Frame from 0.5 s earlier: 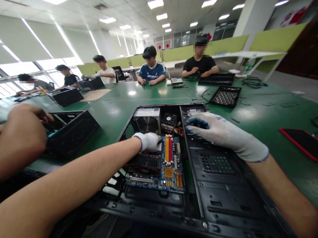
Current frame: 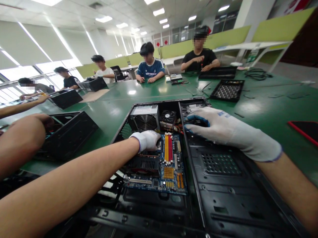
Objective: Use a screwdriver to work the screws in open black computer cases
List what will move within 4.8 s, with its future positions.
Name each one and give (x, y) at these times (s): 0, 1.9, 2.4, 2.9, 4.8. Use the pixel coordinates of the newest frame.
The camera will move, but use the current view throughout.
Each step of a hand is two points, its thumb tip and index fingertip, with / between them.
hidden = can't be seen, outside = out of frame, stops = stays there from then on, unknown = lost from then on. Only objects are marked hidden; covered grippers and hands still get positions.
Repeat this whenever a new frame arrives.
black computer case with blue motherboard: (181, 165) (181, 165) (181, 165) (181, 165) (93, 142)
left hand: (157, 150)/(158, 142) (155, 150)/(157, 143) (155, 151)/(158, 142) (159, 149)/(159, 137) (116, 162)/(112, 145)

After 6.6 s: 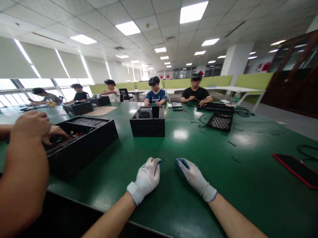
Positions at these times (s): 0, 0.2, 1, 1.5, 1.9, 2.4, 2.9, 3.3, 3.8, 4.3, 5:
black computer case with dark motherboard: (148, 122) (148, 122) (153, 123) (152, 150) (150, 168) (152, 182) (162, 193) (157, 196) (146, 199) (143, 194) (149, 190)
round CPU cooler fan with blue blades: hidden hidden hidden (163, 170) (163, 170) (163, 170) (163, 170) (163, 170) (169, 167) (169, 168) (174, 191)
left hand: (157, 164)/(160, 159) (151, 139)/(151, 132) (151, 126)/(150, 122) (143, 164)/(150, 155) (136, 185)/(146, 176) (123, 196)/(136, 187) (120, 180)/(127, 182) (121, 174)/(131, 172) (136, 194)/(147, 194) (138, 193)/(146, 196) (137, 194)/(145, 196)
right hand: (178, 160)/(176, 160) (178, 160)/(176, 160) (178, 159)/(176, 159) (193, 150)/(192, 145) (178, 151)/(175, 150) (179, 174)/(181, 174) (174, 208)/(181, 201) (177, 203)/(184, 193) (170, 177)/(167, 158) (171, 184)/(170, 162) (177, 211)/(168, 189)

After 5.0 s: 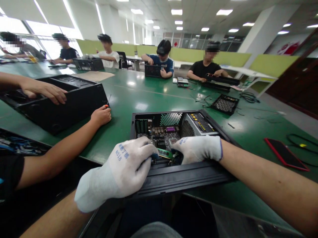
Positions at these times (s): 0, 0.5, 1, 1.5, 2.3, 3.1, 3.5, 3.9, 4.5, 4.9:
black computer case with dark motherboard: (179, 153) (184, 156) (185, 157) (188, 160) (184, 161) stops
round CPU cooler fan with blue blades: (177, 158) (183, 163) stops
left hand: (148, 157)/(156, 159) (160, 148)/(163, 147) (181, 147)/(176, 141) (175, 144)/(176, 138) (177, 147)/(176, 138) (177, 144)/(174, 139) (177, 144)/(173, 140) (177, 144)/(173, 139) (177, 144)/(174, 139) (177, 141)/(176, 135)
right hand: (179, 172)/(171, 156) (197, 134)/(196, 129) (216, 126)/(211, 126) (207, 129)/(203, 126) stops

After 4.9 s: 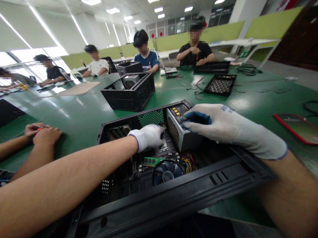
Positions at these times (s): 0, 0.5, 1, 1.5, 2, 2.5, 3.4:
black computer case with dark motherboard: (167, 172) (152, 160) (155, 152) (156, 151) (160, 151) stops
left hand: (163, 143)/(162, 135) (166, 145)/(164, 136) (177, 139)/(170, 132) (178, 126)/(173, 124) (185, 125)/(179, 121) (178, 116)/(171, 116) (208, 112)/(194, 113)
right hand: (184, 124)/(184, 122) (184, 125)/(185, 121) (184, 126)/(188, 123) (185, 126)/(187, 123) (189, 126)/(192, 126) (195, 125)/(188, 122) (202, 107)/(191, 84)

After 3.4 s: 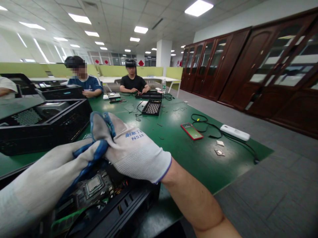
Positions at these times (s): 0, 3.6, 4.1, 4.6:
left hand: (105, 145)/(110, 143) (97, 150)/(96, 147) (96, 150)/(96, 150) (96, 151)/(97, 150)

